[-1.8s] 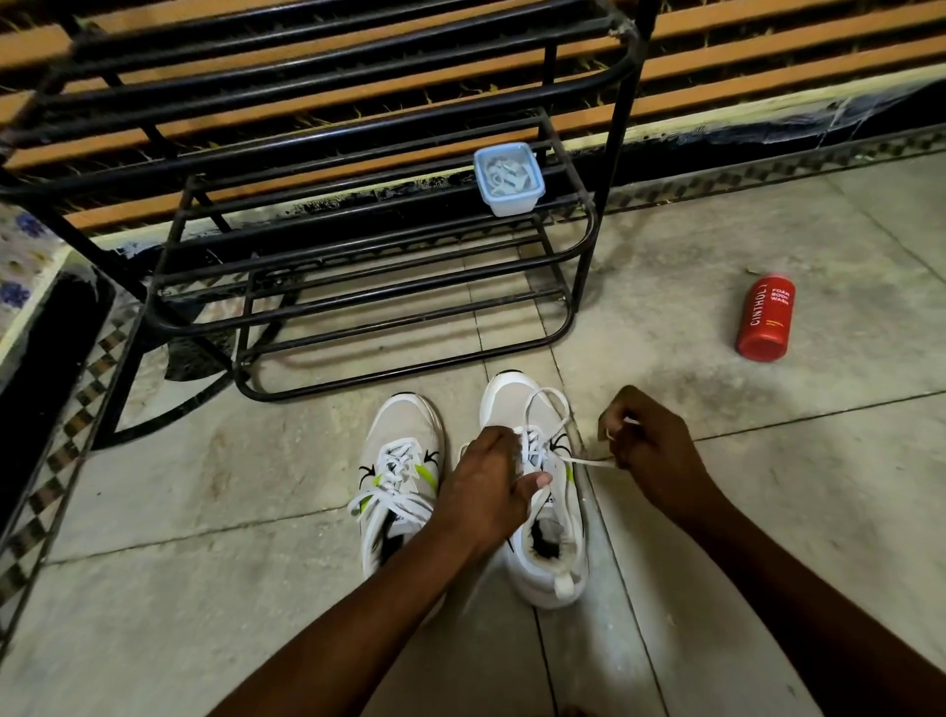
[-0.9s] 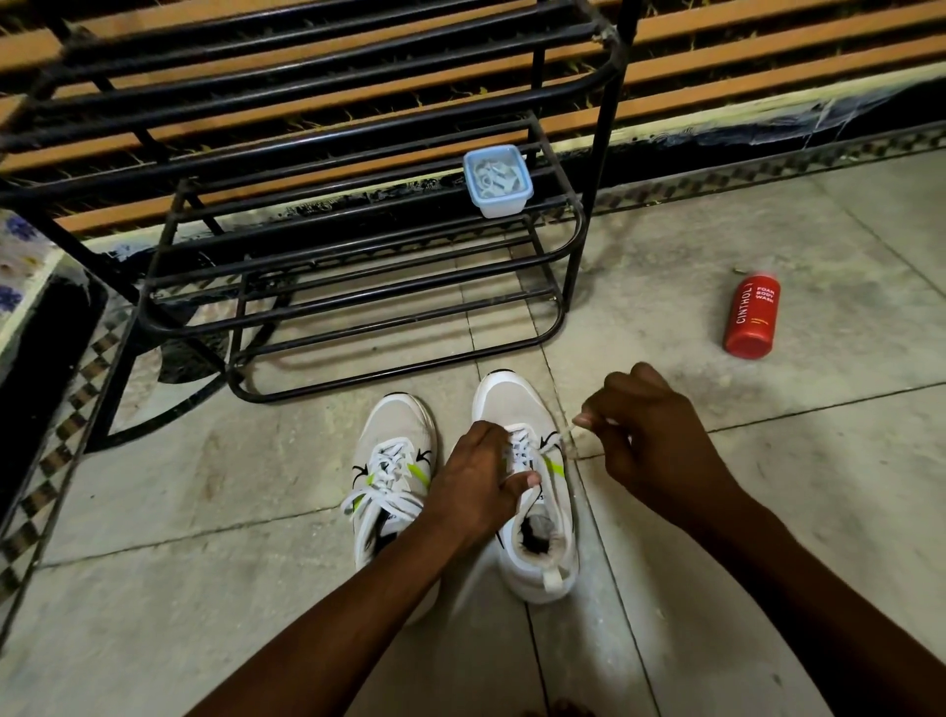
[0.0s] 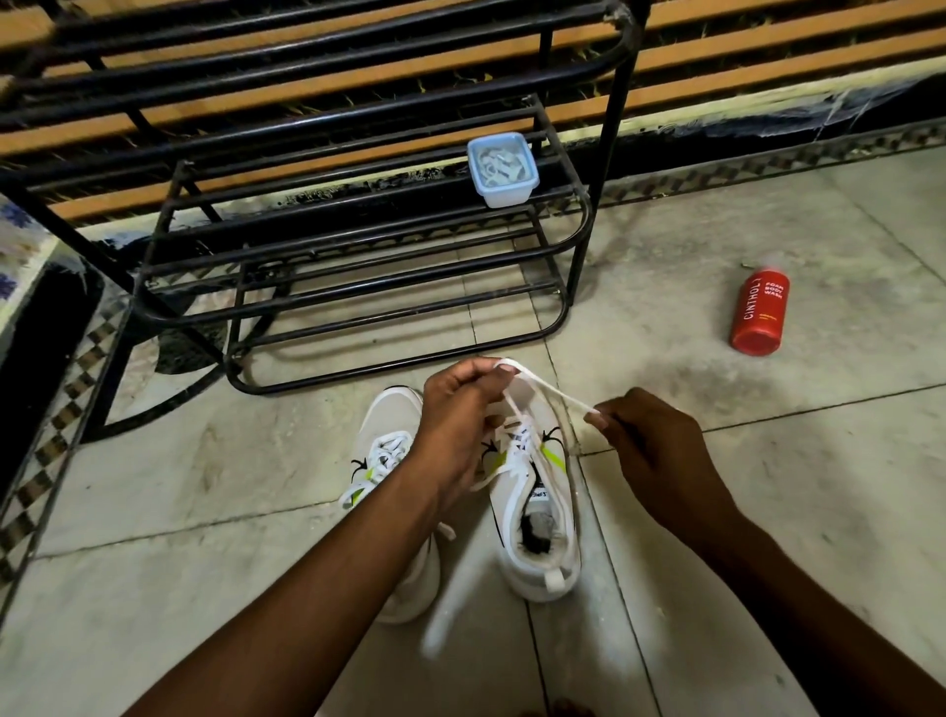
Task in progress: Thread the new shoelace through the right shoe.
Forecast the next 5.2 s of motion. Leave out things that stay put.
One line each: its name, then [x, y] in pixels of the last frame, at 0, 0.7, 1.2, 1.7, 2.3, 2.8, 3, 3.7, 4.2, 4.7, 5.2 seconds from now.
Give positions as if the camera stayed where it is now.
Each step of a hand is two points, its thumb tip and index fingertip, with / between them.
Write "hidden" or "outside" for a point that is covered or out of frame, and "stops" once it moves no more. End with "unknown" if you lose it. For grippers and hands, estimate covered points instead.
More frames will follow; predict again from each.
white shoelace: [535, 381] [550, 406] [539, 406] [532, 429] [520, 439] [522, 438] [521, 439] [530, 442] [532, 439] [508, 442] [490, 449]
left hand: [514, 377]/[517, 374] [548, 503]/[522, 424] [496, 486]/[498, 480] [498, 483]/[503, 476] [499, 478]/[495, 483] [507, 474]/[507, 485] [498, 473]/[510, 475] [496, 466]/[509, 466] [497, 475]/[509, 474] [457, 466]/[472, 455] [450, 400]/[458, 415]
right hand: [601, 415]/[597, 428] [586, 435]/[579, 452] [541, 443]/[541, 448] [517, 458]/[531, 458] [520, 474]/[532, 467] [519, 466]/[533, 463] [517, 464]/[533, 460] [527, 477]/[534, 470] [526, 478]/[540, 476] [547, 492]/[548, 465] [552, 499]/[551, 464]

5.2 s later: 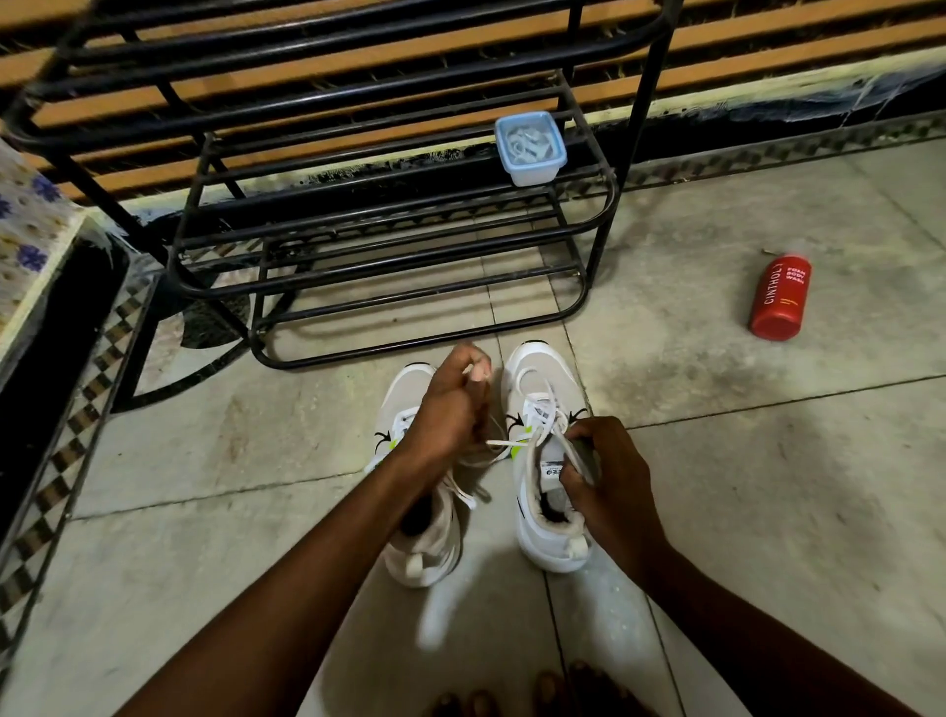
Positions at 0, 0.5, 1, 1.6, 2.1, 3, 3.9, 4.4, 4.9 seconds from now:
white shoelace: [514, 421] [504, 422] [531, 426] [530, 431] [508, 407] [512, 339] [539, 412] [548, 409] [556, 402]
left hand: [475, 373]/[484, 387] [476, 353]/[480, 377] [511, 415]/[485, 440] [515, 443]/[519, 443] [501, 368]/[513, 369] [416, 392]/[415, 401] [551, 442]/[545, 449] [557, 439]/[551, 447] [563, 440]/[558, 418]
right hand: [571, 473]/[572, 439] [576, 470]/[577, 439] [578, 471]/[571, 441] [574, 466]/[567, 438] [510, 399]/[512, 383] [566, 372]/[572, 354] [581, 455]/[587, 435] [576, 454]/[586, 435] [575, 456]/[594, 417]

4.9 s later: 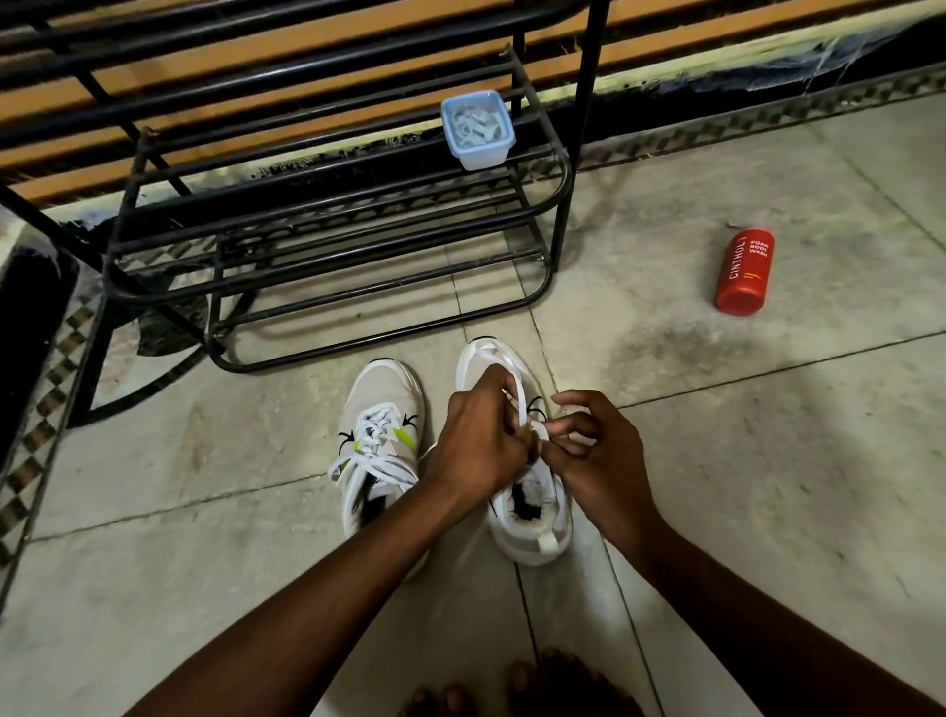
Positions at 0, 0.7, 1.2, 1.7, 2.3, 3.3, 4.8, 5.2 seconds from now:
white shoelace: [516, 392] [522, 390] [525, 397] [523, 383] [519, 376] [522, 402] [534, 413] [529, 432]
left hand: [525, 430]/[519, 408] [536, 430]/[505, 391] [525, 431]/[509, 389] [522, 438]/[539, 400] [525, 441]/[541, 402] [513, 426]/[508, 412] [525, 465]/[499, 398] [527, 466]/[498, 405]
right hand: [539, 446]/[555, 405] [532, 444]/[563, 396] [529, 446]/[564, 407] [543, 455]/[562, 404] [548, 446]/[566, 418] [549, 435]/[548, 418] [581, 361]/[572, 391] [566, 436]/[568, 440]

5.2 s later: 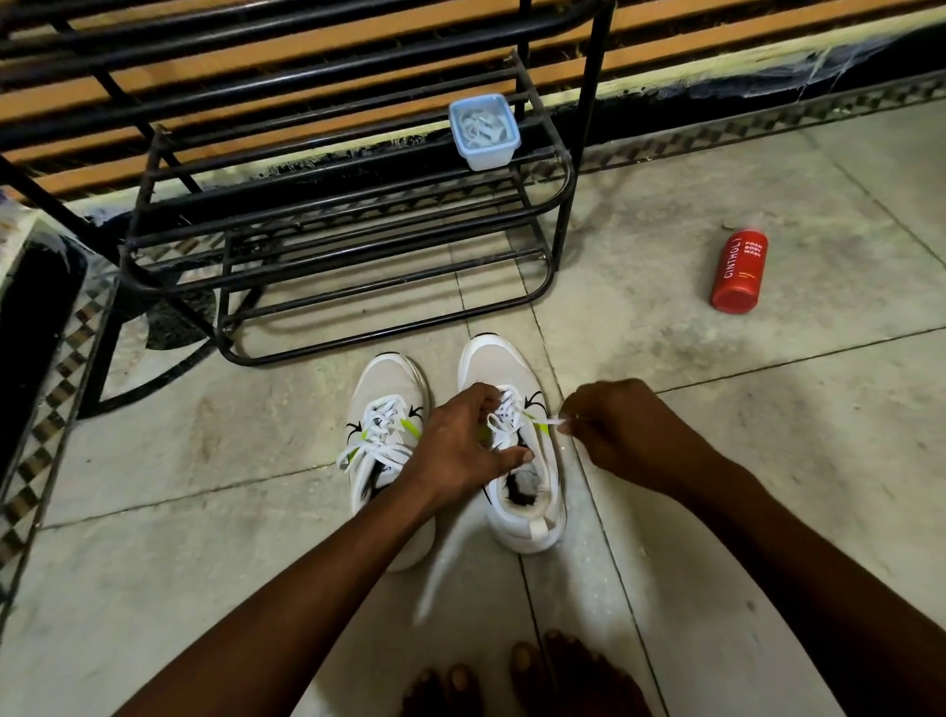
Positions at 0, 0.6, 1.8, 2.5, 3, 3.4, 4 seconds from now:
white shoelace: [532, 421] [528, 419] [521, 412] [495, 367] [476, 352] [498, 326] [493, 330]
left hand: [530, 454]/[502, 397] [523, 451]/[496, 414] [474, 381]/[480, 386] [455, 282]/[475, 326] [423, 195]/[451, 206] [451, 171]/[457, 172] [453, 161]/[450, 152]
right hand: [568, 425]/[569, 429] [555, 413]/[565, 423] [544, 363]/[543, 369] [565, 263]/[558, 284] [541, 169]/[528, 193] [527, 148]/[516, 148] [506, 148]/[505, 140]

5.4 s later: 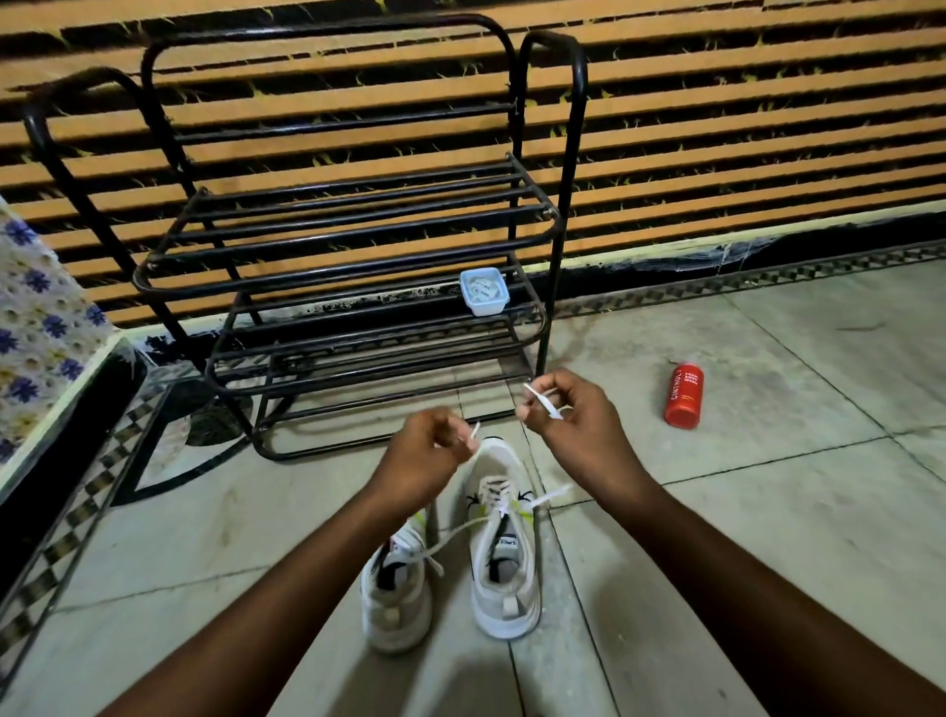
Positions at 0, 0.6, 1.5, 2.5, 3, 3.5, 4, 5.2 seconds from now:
white shoelace: [514, 500] [509, 501] [466, 514] [503, 472] [509, 482] [502, 469] [503, 472] [502, 511]
left hand: [471, 440]/[470, 439] [472, 503]/[482, 508] [432, 469]/[445, 475] [500, 446]/[500, 456] [504, 472]/[498, 472] [496, 470]/[476, 457] [499, 468]/[500, 460] [398, 503]/[396, 500]
right hand: [522, 409]/[525, 399] [534, 512]/[529, 503] [493, 531]/[475, 511] [513, 442]/[512, 445] [527, 442]/[513, 449] [501, 470]/[507, 467] [513, 462]/[517, 463] [599, 506]/[609, 513]

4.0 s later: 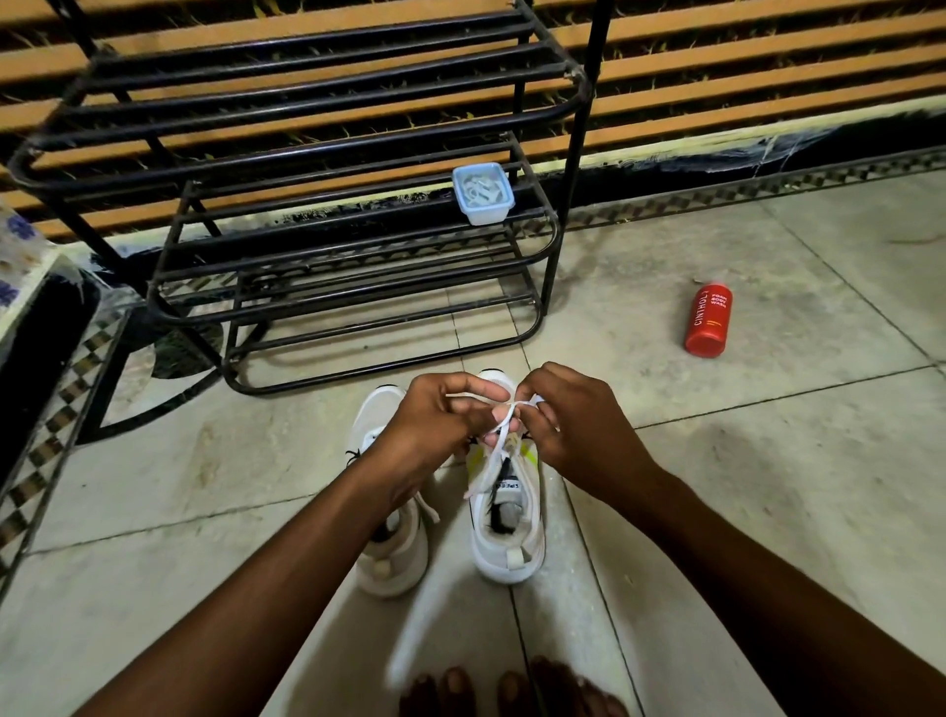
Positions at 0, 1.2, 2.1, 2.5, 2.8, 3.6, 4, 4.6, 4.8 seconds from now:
white shoelace: [507, 417] [504, 457] [501, 459] [502, 459] [503, 459] [507, 432] [503, 427] [502, 433] [501, 435]
left hand: [502, 412]/[502, 403] [387, 447]/[384, 444] [373, 462]/[367, 459] [374, 459]/[367, 458] [400, 441]/[394, 447] [488, 418]/[491, 403] [504, 439]/[502, 402] [466, 402]/[469, 402] [452, 404]/[456, 408]
right hand: [519, 406]/[523, 407] [614, 452]/[627, 461] [618, 465]/[627, 477] [621, 466]/[633, 478] [605, 505]/[604, 505] [528, 410]/[521, 404] [511, 419]/[508, 415] [531, 400]/[529, 402] [551, 396]/[538, 387]

